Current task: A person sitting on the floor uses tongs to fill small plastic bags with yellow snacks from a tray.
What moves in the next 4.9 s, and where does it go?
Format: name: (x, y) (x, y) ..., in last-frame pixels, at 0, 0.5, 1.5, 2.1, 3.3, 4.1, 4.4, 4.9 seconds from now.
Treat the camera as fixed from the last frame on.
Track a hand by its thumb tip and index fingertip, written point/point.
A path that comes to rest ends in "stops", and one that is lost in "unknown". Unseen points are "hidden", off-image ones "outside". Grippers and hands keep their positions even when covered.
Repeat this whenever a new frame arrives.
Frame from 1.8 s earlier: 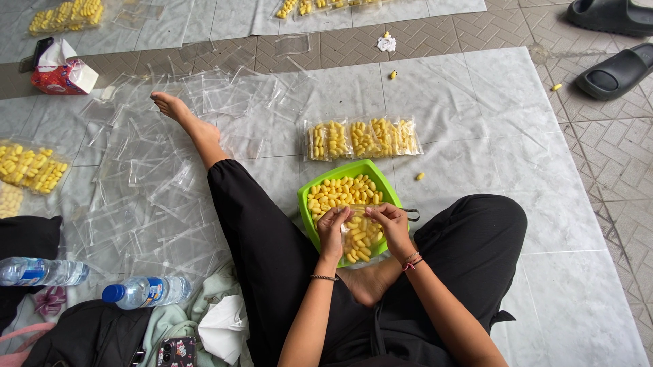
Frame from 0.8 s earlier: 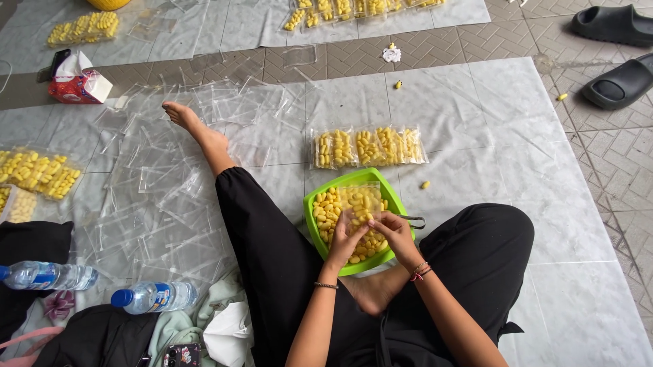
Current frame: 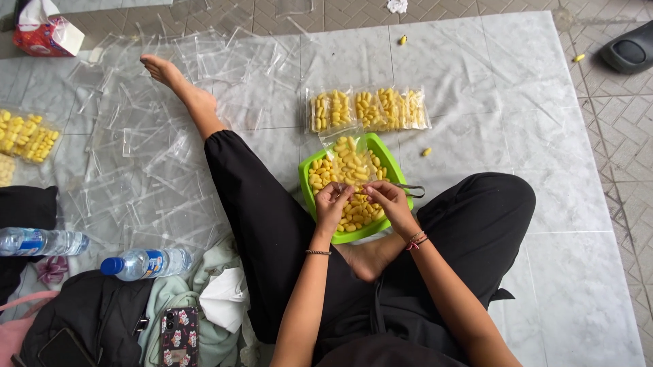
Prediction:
clear plastic bag filled with yellow snacks: (349, 160) (348, 175) (382, 106) (396, 109) stops
small clear plastic bag: hidden hidden hidden hidden (201, 209) (223, 215) (344, 178) (356, 175)
left hand: (353, 186)/(349, 191) (352, 185)/(349, 182) (338, 180)/(336, 168) (256, 185)/(252, 182) (228, 210)/(209, 193) (227, 201)/(218, 194) (356, 188)/(354, 168) (367, 205)/(361, 178)
right hand: (366, 189)/(365, 186) (364, 192)/(366, 195) (370, 116)/(372, 121) (382, 170)/(378, 161) (381, 194)/(376, 190) (378, 197)/(374, 190) (359, 208)/(361, 175) (361, 207)/(360, 179)

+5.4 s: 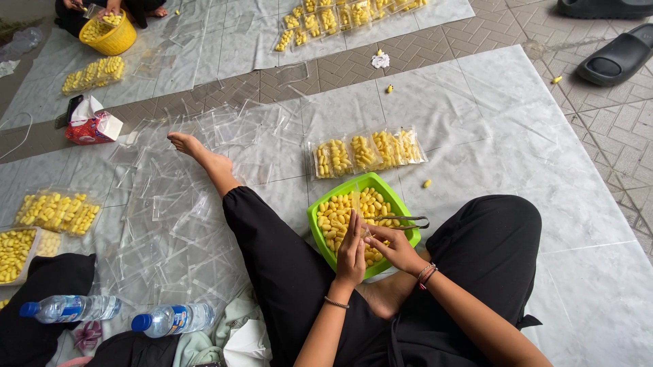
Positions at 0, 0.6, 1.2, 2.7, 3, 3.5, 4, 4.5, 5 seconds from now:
small clear plastic bag: (358, 212) (335, 229) (344, 236) (325, 225) stops
metal tongs: (398, 222) (398, 222) (398, 222) (398, 217) (399, 216) (376, 240) (388, 232) (393, 218) (394, 214)
left hand: (362, 240)/(362, 215) (366, 241)/(343, 214) (365, 232)/(349, 226) (335, 223)/(331, 235) stops
right hand: (368, 239)/(362, 224) (373, 240)/(364, 239) (373, 235)/(378, 242) (401, 225)/(409, 206) (398, 213)/(408, 194) (366, 240)/(370, 232) (381, 236)/(381, 219) (381, 225)/(389, 211) (386, 217)/(390, 209)

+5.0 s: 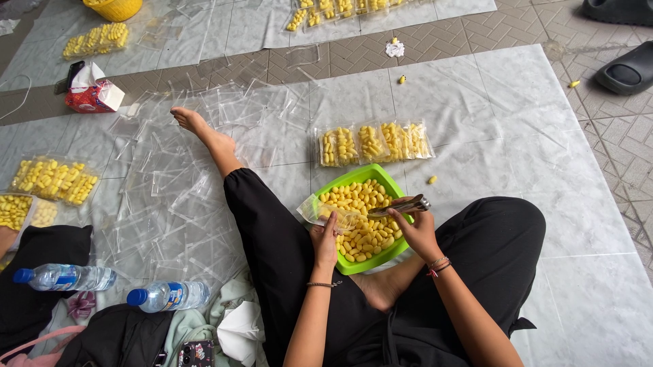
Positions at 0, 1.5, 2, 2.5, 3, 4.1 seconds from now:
small clear plastic bag: (328, 215) (341, 218) (341, 218) (342, 219) (333, 217) (332, 216)
metal tongs: (399, 207) (390, 215) (393, 215) (384, 219) (391, 218) (403, 209)
left hand: (335, 212)/(331, 227) (351, 216)/(354, 225) (349, 215)/(352, 224) (353, 217)/(356, 226) (338, 213)/(343, 226) (335, 212)/(341, 225)
right hand: (390, 210)/(394, 201) (382, 220)/(386, 208) (390, 218)/(393, 206) (375, 225)/(382, 211) (377, 225)/(387, 210) (399, 212)/(401, 204)

